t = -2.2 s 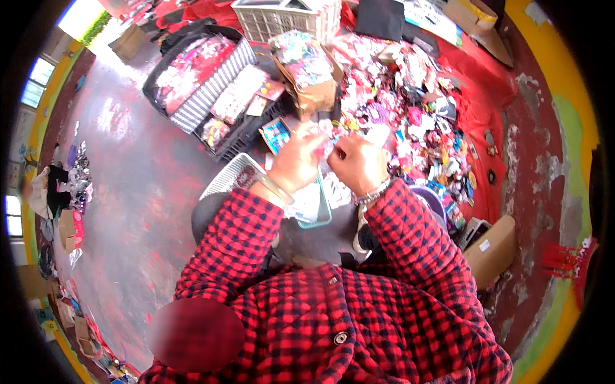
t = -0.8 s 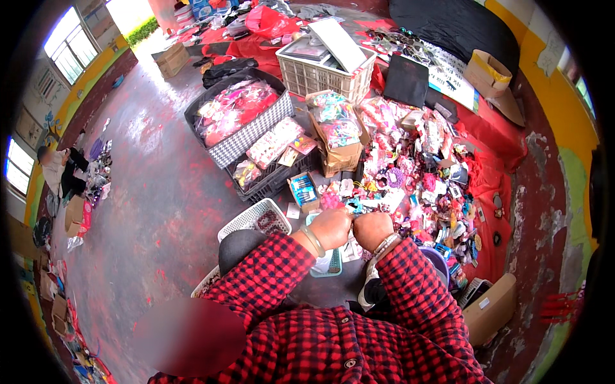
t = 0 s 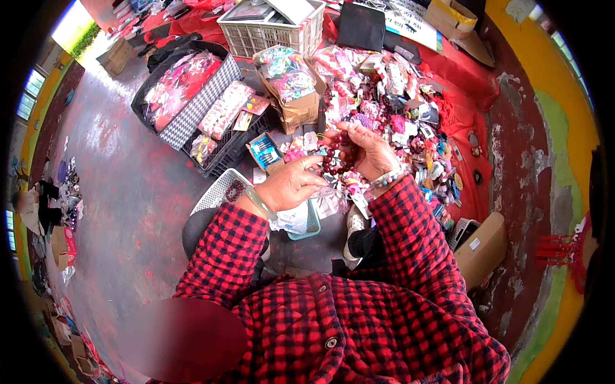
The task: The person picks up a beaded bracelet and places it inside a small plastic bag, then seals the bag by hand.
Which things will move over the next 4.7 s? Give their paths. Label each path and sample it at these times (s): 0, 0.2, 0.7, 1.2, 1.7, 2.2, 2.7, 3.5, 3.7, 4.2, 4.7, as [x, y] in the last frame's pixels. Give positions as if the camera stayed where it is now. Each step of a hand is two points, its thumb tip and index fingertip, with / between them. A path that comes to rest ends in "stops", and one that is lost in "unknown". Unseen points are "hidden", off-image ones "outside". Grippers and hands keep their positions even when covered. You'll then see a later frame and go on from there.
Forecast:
dark red beaded bracelet: [338, 154] [336, 155] [340, 146] [326, 174] [320, 172] [322, 180] [324, 186] [324, 174] [327, 164] [324, 169] [322, 167]
small clear plastic zip bag: [327, 184] [332, 192] [325, 181] [306, 151] [308, 148] [311, 159] [315, 164] [314, 163] [312, 164] [316, 164] [317, 162]
left hand: [317, 189]/[324, 183] [322, 190]/[329, 185] [313, 182]/[319, 177] [293, 160]/[297, 149] [299, 166]/[300, 155] [303, 165]/[306, 154] [311, 168]/[314, 160] [311, 168]/[307, 157] [305, 165]/[303, 156] [311, 167]/[308, 155] [312, 165]/[308, 151]
right hand: [353, 129]/[341, 125] [354, 126]/[337, 125] [358, 129]/[342, 120] [328, 148]/[324, 149] [319, 161]/[319, 158] [322, 161]/[324, 158] [321, 167]/[324, 161] [319, 172]/[318, 158] [327, 159]/[329, 149] [323, 167]/[325, 151] [323, 165]/[324, 153]

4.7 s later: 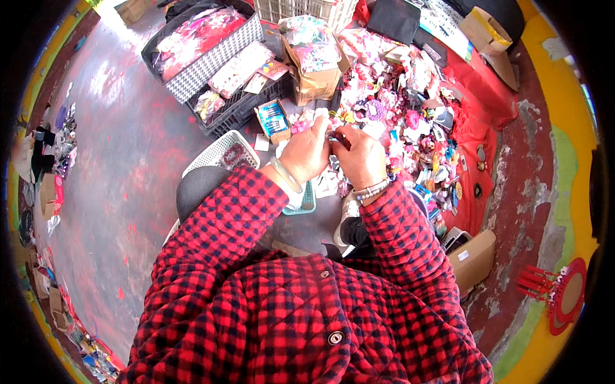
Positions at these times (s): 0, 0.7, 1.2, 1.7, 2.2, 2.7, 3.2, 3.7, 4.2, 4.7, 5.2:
dark red beaded bracelet: [335, 144] [338, 137] [336, 127] [337, 140] [336, 146] [331, 153] [327, 162] [323, 156] [324, 165] [325, 165] [328, 170]
small clear plastic zip bag: [332, 137] [336, 128] [334, 126] [339, 140] [338, 145] [335, 149] [333, 158] [330, 153] [329, 159] [331, 159] [330, 164]
left hand: [326, 140]/[325, 124] [329, 134]/[327, 124] [317, 93]/[313, 86] [327, 131]/[333, 126] [327, 141]/[332, 136] [333, 146]/[333, 143] [333, 158]/[335, 154] [331, 146]/[338, 142] [332, 156]/[337, 152] [334, 151]/[336, 150] [334, 158]/[340, 149]
right hand: [338, 142]/[341, 130] [346, 127]/[352, 119] [363, 123]/[344, 118] [351, 136]/[344, 128] [359, 136]/[344, 130] [353, 148]/[346, 147] [349, 170]/[342, 160] [350, 143]/[343, 146] [343, 158]/[343, 153] [346, 150]/[341, 148] [345, 157]/[342, 152]

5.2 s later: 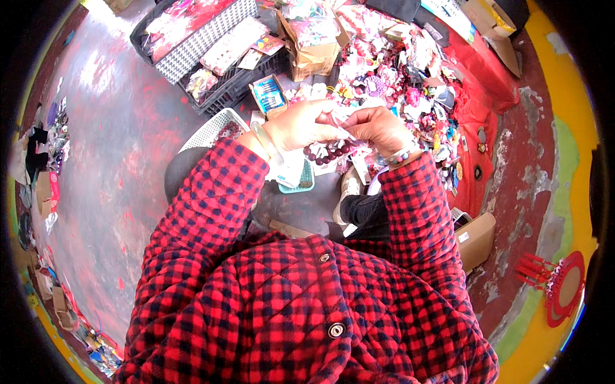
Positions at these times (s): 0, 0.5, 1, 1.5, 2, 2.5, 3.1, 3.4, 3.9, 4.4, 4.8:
dark red beaded bracelet: [329, 147] [328, 148] [329, 147] [328, 148] [324, 130] [324, 123] [325, 120] [326, 122] [328, 121] [328, 124] [328, 126]
small clear plastic zip bag: [332, 140] [331, 142] [332, 142] [330, 143] [325, 124] [326, 117] [327, 113] [327, 114] [329, 114] [329, 118] [329, 120]
left hand: [336, 134]/[341, 124] [342, 127]/[338, 124] [339, 132]/[335, 129] [337, 126]/[333, 125] [328, 102]/[318, 103] [330, 92]/[330, 94] [323, 94]/[330, 91] [322, 93]/[330, 92] [327, 94]/[333, 90] [331, 98]/[334, 94] [326, 97]/[329, 95]
right hand: [347, 133]/[343, 128] [348, 127]/[342, 125] [349, 143]/[341, 132] [346, 138]/[342, 137] [345, 110]/[336, 110] [345, 106]/[342, 100] [357, 97]/[348, 94] [354, 102]/[352, 103] [352, 100]/[347, 94] [347, 104]/[345, 93] [341, 107]/[340, 97]

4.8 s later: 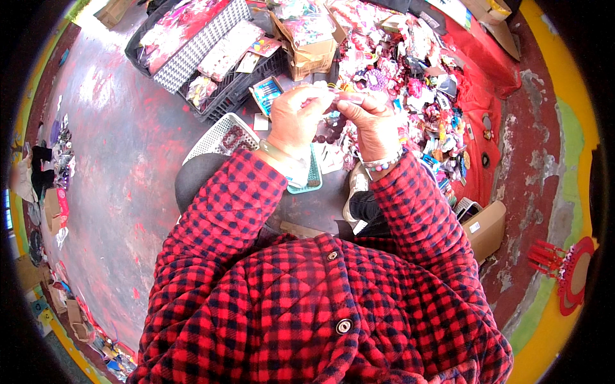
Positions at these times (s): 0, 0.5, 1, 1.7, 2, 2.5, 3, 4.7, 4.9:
left hand: [325, 96]/[327, 94] [333, 100]/[334, 98] [328, 94]/[334, 95] [320, 84]/[334, 86] [318, 82]/[328, 83] [332, 110]/[334, 107] [336, 108]/[339, 109] [331, 105]/[335, 104] [331, 108]/[333, 109]
right hand: [341, 105]/[338, 95] [350, 101]/[351, 100] [350, 100]/[348, 98] [367, 94]/[354, 93] [361, 90]/[351, 90] [344, 108]/[344, 104] [351, 106]/[348, 109] [347, 105]/[345, 104] [347, 109]/[344, 108]

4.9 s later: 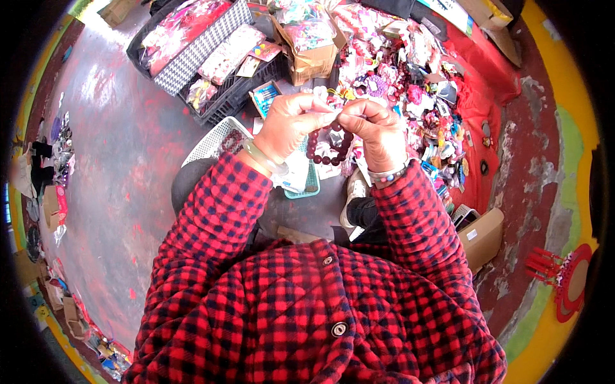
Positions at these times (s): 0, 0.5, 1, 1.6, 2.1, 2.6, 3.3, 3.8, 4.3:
dark red beaded bracelet: [329, 144] [327, 127] [330, 138] [330, 134] [329, 137] [328, 142] [330, 155] [328, 147] [331, 148]
small clear plastic zip bag: [329, 137] [328, 121] [330, 131] [330, 128] [329, 130] [328, 136] [330, 149] [329, 141] [330, 142]
left hand: [328, 115]/[331, 117] [313, 93]/[322, 95] [329, 110]/[331, 110] [329, 113]/[333, 109] [330, 120]/[332, 117] [329, 122]/[331, 121] [329, 125]/[331, 125] [329, 120]/[331, 119] [332, 116]/[332, 117]
right hand: [344, 116]/[342, 116] [364, 94]/[349, 95] [347, 109]/[345, 109] [345, 111]/[344, 108] [344, 119]/[345, 115] [339, 122]/[341, 120] [345, 124]/[343, 122] [344, 118]/[340, 118] [344, 118]/[344, 119]

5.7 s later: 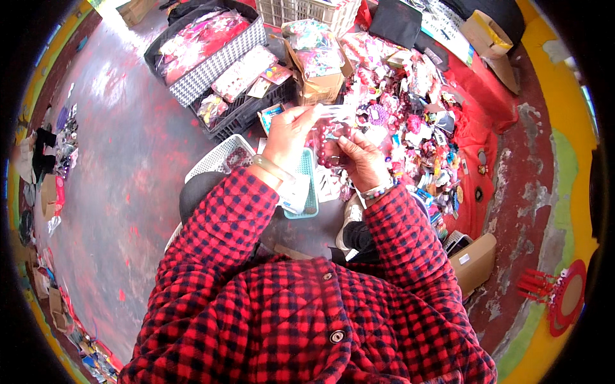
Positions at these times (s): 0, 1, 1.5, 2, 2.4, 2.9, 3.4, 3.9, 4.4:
dark red beaded bracelet: [333, 146] [342, 155] [345, 161] [344, 156] [341, 167] [336, 157] [341, 171] [333, 185] [325, 172]
small clear plastic zip bag: [334, 136] [344, 145] [347, 151] [342, 146] [341, 156] [340, 145] [342, 161] [333, 181] [334, 164]
left hand: [316, 109]/[324, 112] [338, 151]/[343, 131] [345, 160]/[343, 145] [341, 148]/[343, 140] [340, 147]/[343, 145] [343, 146]/[349, 136] [348, 160]/[350, 152] [343, 185]/[348, 177] [339, 162]/[346, 155]
right hand: [343, 140]/[336, 129] [353, 160]/[357, 128] [352, 158]/[352, 148] [353, 151]/[352, 144] [352, 150]/[353, 150] [363, 131]/[353, 124] [349, 146]/[350, 147] [337, 160]/[344, 159] [363, 130]/[352, 139]

